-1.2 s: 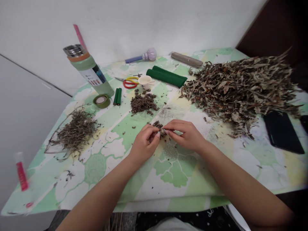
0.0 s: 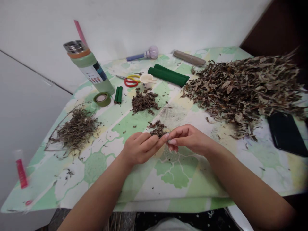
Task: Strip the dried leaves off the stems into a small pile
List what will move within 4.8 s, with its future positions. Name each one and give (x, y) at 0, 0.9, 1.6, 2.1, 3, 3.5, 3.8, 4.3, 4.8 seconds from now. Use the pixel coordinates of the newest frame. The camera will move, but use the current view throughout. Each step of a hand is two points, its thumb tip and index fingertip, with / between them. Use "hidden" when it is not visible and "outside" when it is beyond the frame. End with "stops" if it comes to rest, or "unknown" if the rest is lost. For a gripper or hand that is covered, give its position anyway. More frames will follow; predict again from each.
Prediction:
thin dried leafy stem: (167, 138) (165, 136) (165, 133) (164, 134) (161, 128) (64, 112) (66, 100) hidden hidden
left hand: (157, 140)/(165, 138) (161, 137)/(167, 131) (161, 136)/(167, 131) (162, 136)/(165, 132) (158, 129)/(161, 128) unknown
right hand: (170, 143)/(168, 145) (170, 138)/(166, 138) (167, 135)/(162, 135) (168, 135)/(162, 135) (166, 129)/(162, 128) (62, 115)/(69, 112) (58, 99)/(76, 105) (156, 101)/(154, 104) (167, 131)/(160, 127)

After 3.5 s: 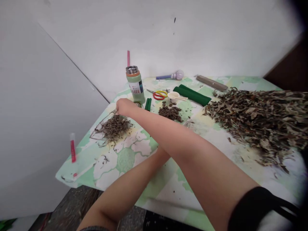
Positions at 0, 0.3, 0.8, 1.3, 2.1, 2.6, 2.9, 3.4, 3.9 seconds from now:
thin dried leafy stem: (116, 112) (120, 103) hidden hidden hidden hidden hidden hidden hidden
right hand: (114, 114)/(118, 112) (117, 102)/(124, 108) (191, 115)/(187, 117) (193, 141)/(187, 136) (192, 143)/(186, 138) (194, 140)/(187, 138) (193, 141)/(187, 138) (194, 142)/(187, 139) (192, 139)/(188, 138)

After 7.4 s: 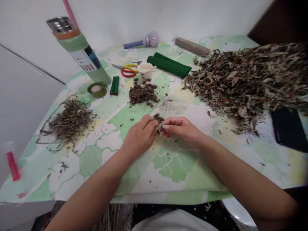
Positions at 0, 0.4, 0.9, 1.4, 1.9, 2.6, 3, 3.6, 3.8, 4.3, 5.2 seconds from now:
thin dried leafy stem: (160, 126) (160, 126) (159, 126) (158, 126) (159, 125) (159, 126) (159, 126) (158, 126) (150, 119) hidden hidden
left hand: (157, 127)/(158, 126) (157, 126)/(158, 125) (156, 125)/(156, 124) (157, 126)/(157, 125) (156, 126)/(157, 124) (156, 125)/(156, 124) (157, 126)/(158, 125) (156, 126)/(156, 125) (147, 119)/(147, 118) unknown

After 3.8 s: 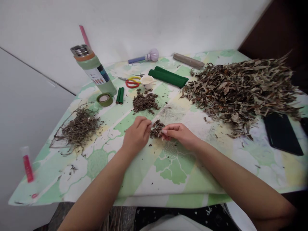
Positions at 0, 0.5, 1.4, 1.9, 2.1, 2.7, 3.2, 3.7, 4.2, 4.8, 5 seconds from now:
right hand: (162, 131)/(162, 136) (163, 131)/(163, 133) (162, 132)/(162, 131) (164, 134)/(157, 130) (165, 127)/(160, 124) (159, 127)/(156, 126) (159, 126)/(155, 126) (159, 127)/(156, 126) (158, 127)/(155, 126) (160, 125)/(157, 124) (161, 124)/(159, 123)

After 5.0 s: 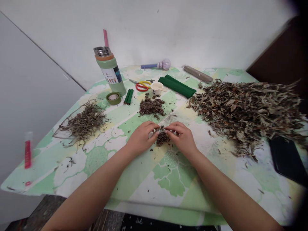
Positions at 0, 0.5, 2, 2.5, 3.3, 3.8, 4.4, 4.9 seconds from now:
left hand: (159, 132)/(161, 129) (161, 135)/(163, 132) (164, 137)/(164, 141) (164, 137)/(164, 140) (164, 137)/(163, 142) (164, 135)/(164, 139) (164, 135)/(163, 141) (161, 135)/(162, 137)
right hand: (166, 131)/(164, 129) (166, 131)/(164, 130) (168, 137)/(161, 137) (169, 136)/(163, 136) (168, 137)/(163, 136) (169, 136)/(163, 134) (168, 138)/(163, 134) (170, 135)/(165, 134)

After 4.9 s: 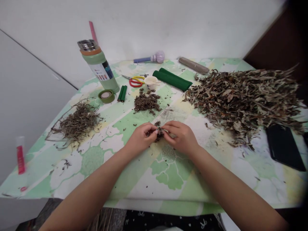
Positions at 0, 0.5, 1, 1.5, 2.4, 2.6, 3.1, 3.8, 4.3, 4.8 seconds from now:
left hand: (157, 130)/(158, 133) (153, 125)/(149, 132) (154, 132)/(156, 130) (158, 128)/(158, 121) (153, 122)/(150, 127) (153, 121)/(147, 130) (152, 127)/(154, 122) (152, 131)/(154, 124) (158, 128)/(155, 127) (154, 124)/(154, 124)
right hand: (165, 131)/(160, 129) (156, 137)/(155, 127) (160, 133)/(155, 131) (158, 130)/(152, 123) (161, 127)/(156, 126) (158, 127)/(158, 129) (167, 129)/(162, 124) (159, 137)/(160, 123) (156, 132)/(159, 135) (167, 122)/(167, 128)

